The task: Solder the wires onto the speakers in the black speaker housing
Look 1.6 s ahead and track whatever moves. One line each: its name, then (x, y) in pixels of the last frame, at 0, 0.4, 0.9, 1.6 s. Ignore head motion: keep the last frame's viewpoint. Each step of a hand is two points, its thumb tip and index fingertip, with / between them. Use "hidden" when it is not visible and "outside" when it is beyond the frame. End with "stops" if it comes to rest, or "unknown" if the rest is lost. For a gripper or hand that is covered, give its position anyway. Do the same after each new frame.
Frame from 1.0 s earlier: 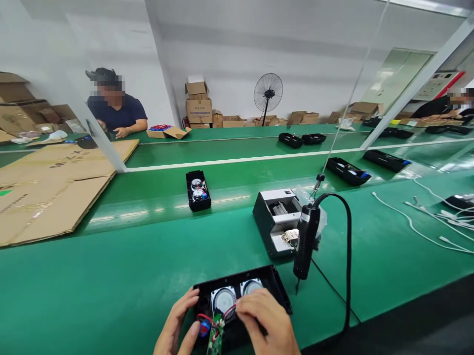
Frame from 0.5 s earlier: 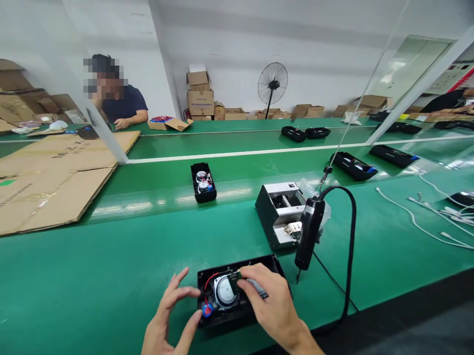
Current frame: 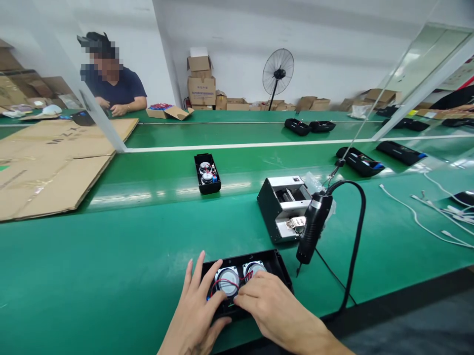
black speaker housing: (243, 285) (244, 286) (246, 266) (239, 260)
left hand: (219, 306)/(225, 297) (223, 306)/(232, 301) (224, 295)/(225, 288) (228, 281)/(216, 274)
right hand: (244, 299)/(235, 308) (244, 313)/(235, 314) (242, 289)/(232, 283) (231, 280)/(228, 264)

